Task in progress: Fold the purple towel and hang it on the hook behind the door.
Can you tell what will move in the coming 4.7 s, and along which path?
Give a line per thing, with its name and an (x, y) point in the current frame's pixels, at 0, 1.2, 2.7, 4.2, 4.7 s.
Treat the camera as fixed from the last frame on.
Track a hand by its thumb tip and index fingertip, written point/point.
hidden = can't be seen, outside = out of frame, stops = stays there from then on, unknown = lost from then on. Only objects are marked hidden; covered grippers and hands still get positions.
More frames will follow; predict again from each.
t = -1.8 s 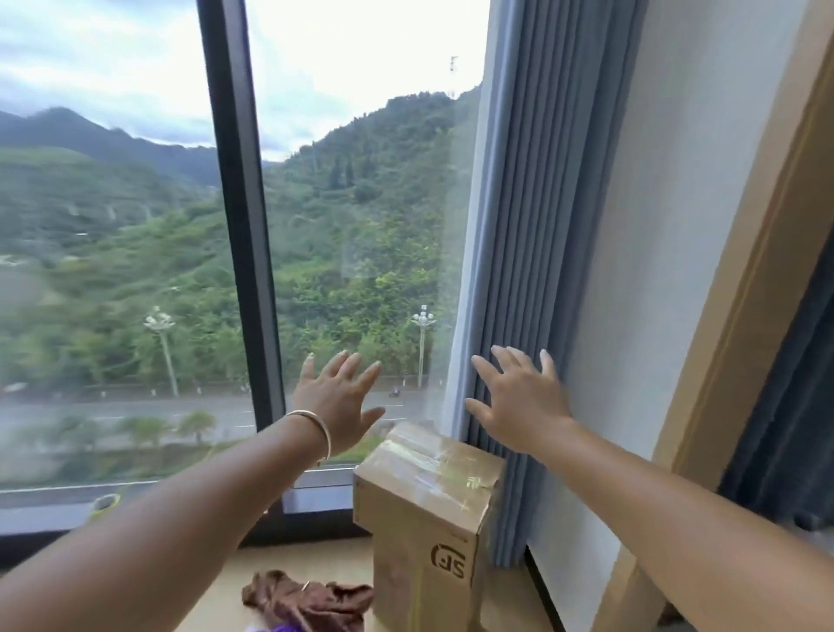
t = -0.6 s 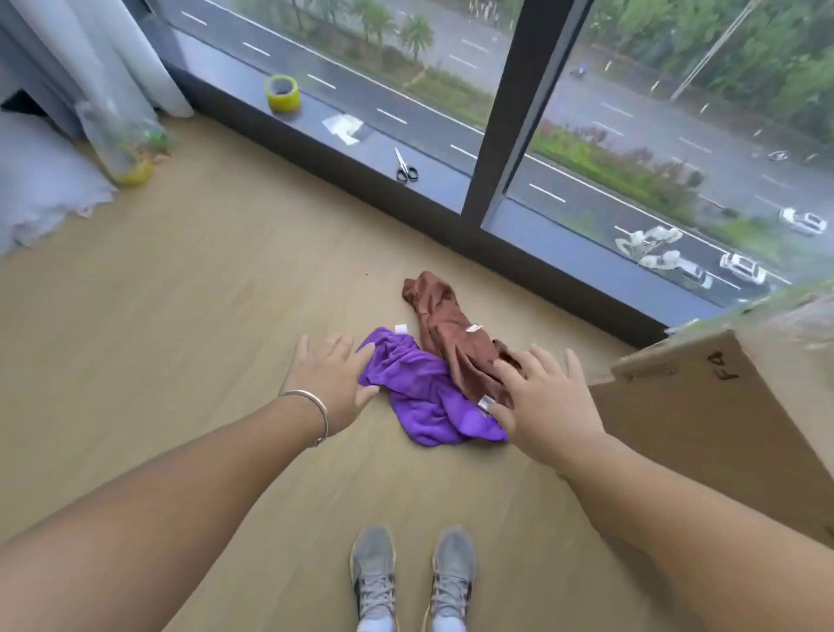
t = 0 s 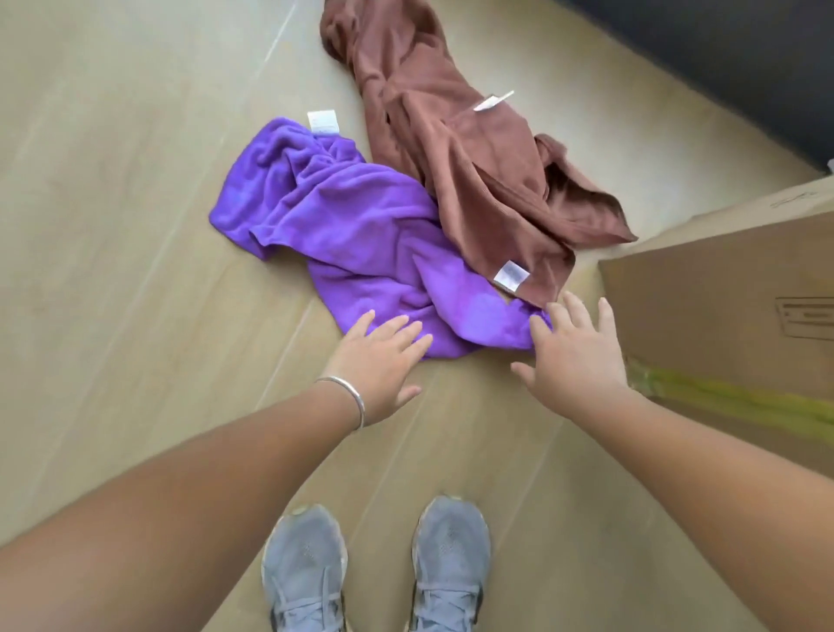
purple towel: (371, 248) hidden hidden (205, 611) outside

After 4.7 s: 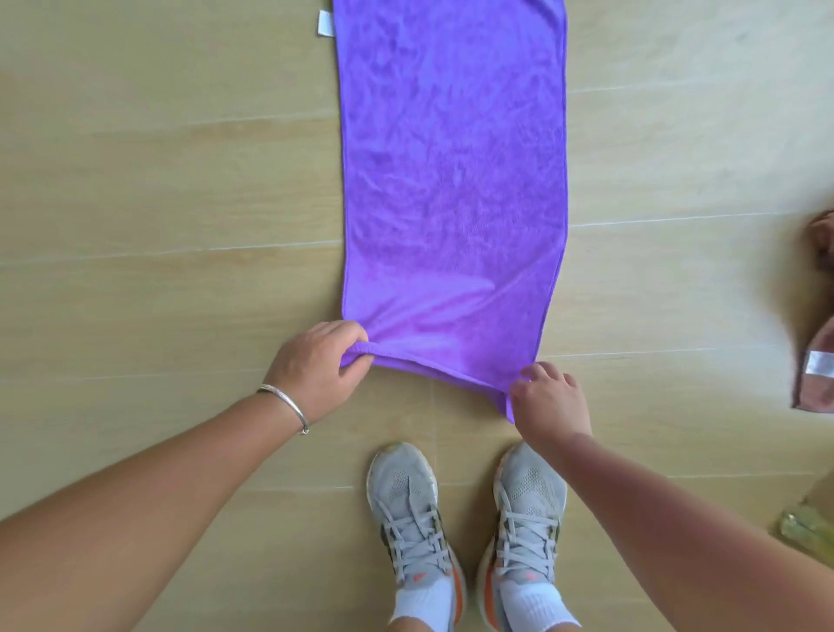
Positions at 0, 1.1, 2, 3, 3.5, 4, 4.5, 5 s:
purple towel: (453, 195) (430, 186) (442, 167) (444, 160) (438, 164) (418, 87) hidden hidden
left hand: (366, 356)/(356, 356) (290, 389)/(289, 394) (263, 151)/(268, 166) (406, 181)/(415, 135) (361, 273)/(381, 234) (279, 149)/(293, 113) unknown
right hand: (515, 398)/(512, 396) (546, 388)/(536, 368) (644, 120)/(652, 135) (482, 190)/(471, 146) (512, 273)/(490, 239) (565, 135)/(554, 103) unknown

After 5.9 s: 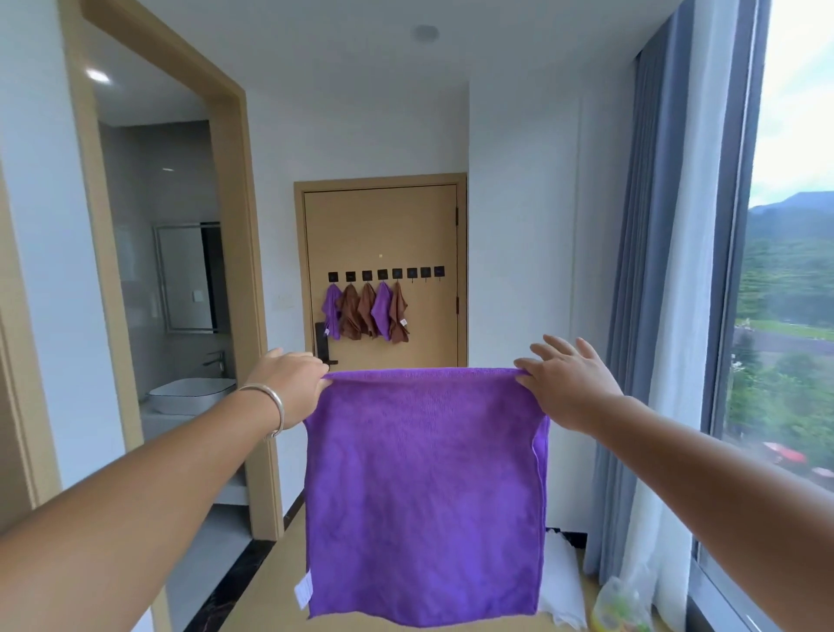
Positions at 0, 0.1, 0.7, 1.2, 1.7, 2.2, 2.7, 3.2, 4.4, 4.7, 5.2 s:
purple towel: (426, 493) (424, 484) (384, 404) (394, 370) (403, 347) (394, 333) (395, 324) (406, 312) (409, 301) (409, 306) (417, 308)
left hand: (327, 371)/(320, 388) (328, 370)/(322, 384) (328, 337)/(323, 345) (348, 321)/(345, 326) (365, 312)/(365, 311) (363, 302)/(363, 302) (370, 297)/(371, 297) (384, 287)/(383, 287) (397, 280)/(401, 280) (404, 288)/(406, 291) (411, 307)/(409, 303)
right hand: (518, 373)/(512, 360) (511, 370)/(506, 359) (454, 338)/(451, 328) (445, 324)/(442, 317) (441, 309)/(441, 308) (426, 299)/(427, 298) (426, 300)/(425, 298) (430, 284)/(432, 284) (423, 280)/(421, 279) (418, 291)/(417, 290) (419, 298)/(419, 298)

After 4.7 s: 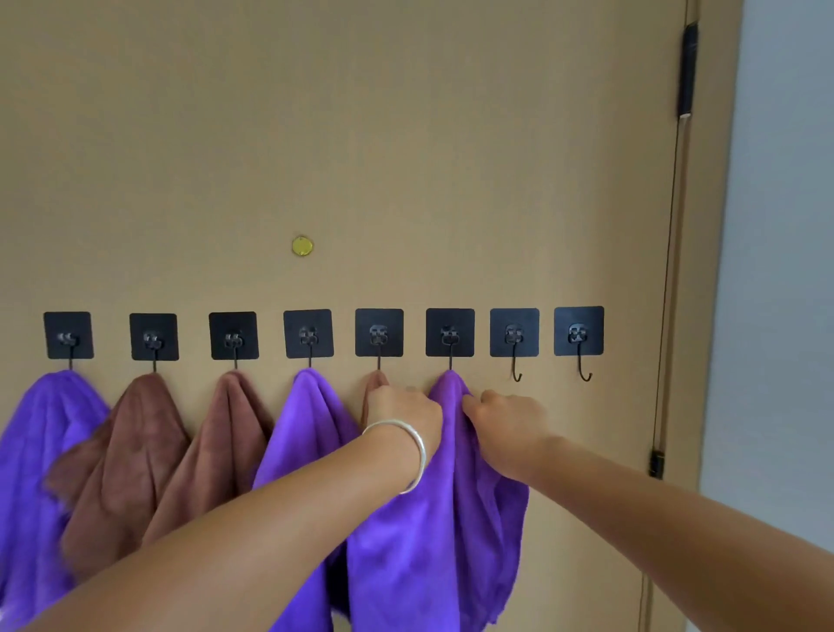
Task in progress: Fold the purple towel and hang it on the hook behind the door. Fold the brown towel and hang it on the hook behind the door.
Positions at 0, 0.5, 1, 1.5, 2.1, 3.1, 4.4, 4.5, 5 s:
purple towel: (440, 515) (479, 518) (471, 508) (471, 508) hidden hidden hidden hidden hidden
left hand: (412, 408)/(417, 414) (453, 513)/(433, 476) (503, 387)/(502, 338) (646, 425)/(643, 341) unknown
right hand: (479, 419)/(469, 406) (484, 454)/(476, 446) (587, 398)/(578, 391) (785, 473)/(779, 409) unknown

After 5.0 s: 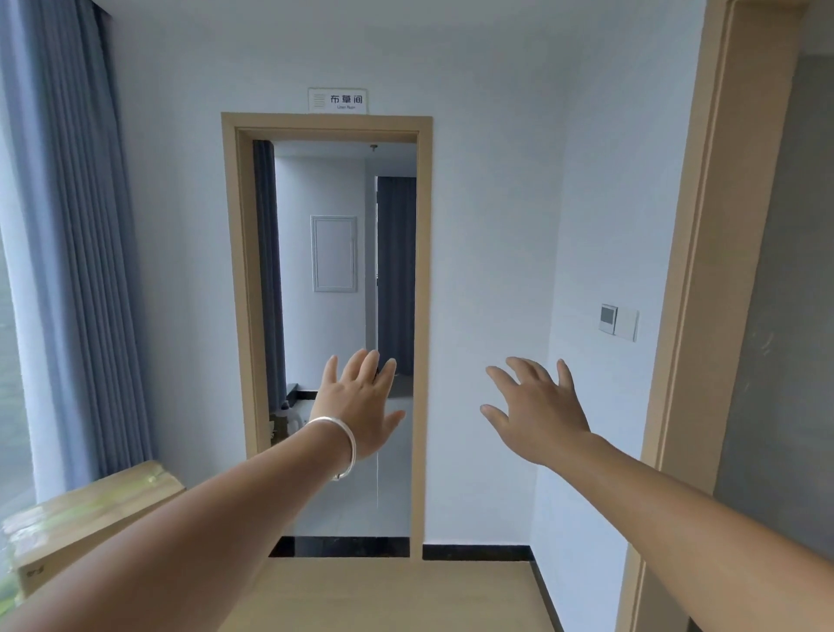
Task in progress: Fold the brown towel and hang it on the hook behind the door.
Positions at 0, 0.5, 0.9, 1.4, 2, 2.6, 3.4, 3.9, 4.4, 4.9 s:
left hand: (404, 405)/(392, 353) (401, 345)/(395, 313) (376, 332)/(371, 309) (319, 337)/(308, 320) (181, 370)/(157, 354) (0, 461)/outside outside outside outside outside
right hand: (485, 399)/(491, 363) (457, 349)/(462, 328) (417, 333)/(421, 318) (350, 327)/(348, 316) (220, 355)/(210, 343) (60, 425)/(38, 417) outside outside outside outside

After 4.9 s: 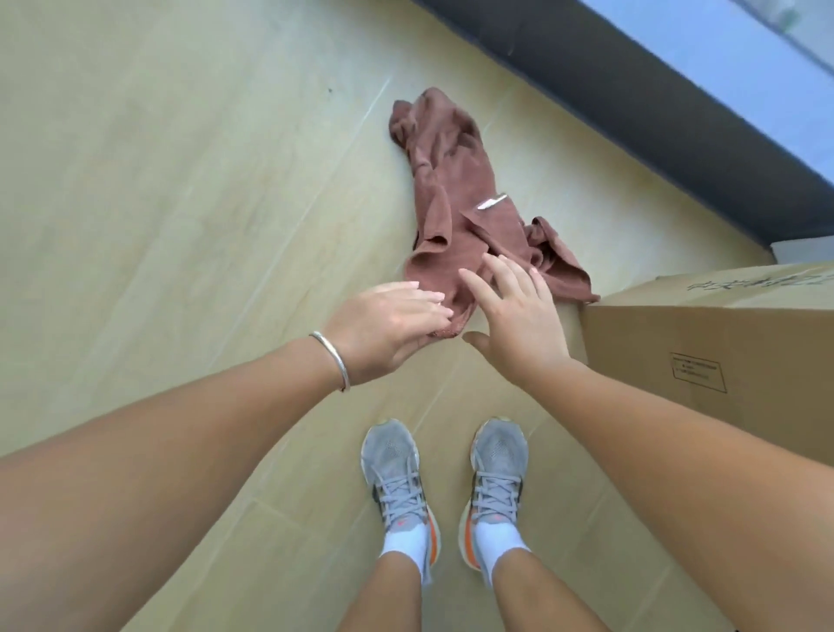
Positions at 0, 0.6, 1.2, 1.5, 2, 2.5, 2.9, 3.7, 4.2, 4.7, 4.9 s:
brown towel: (476, 254) (36, 149) hidden outside (223, 605) (296, 543) (325, 453) (266, 412) (253, 411) (237, 426) (208, 467)
left hand: (433, 331)/(440, 321) outside unknown
right hand: (468, 339)/(467, 278) (228, 117)/(246, 134) unknown

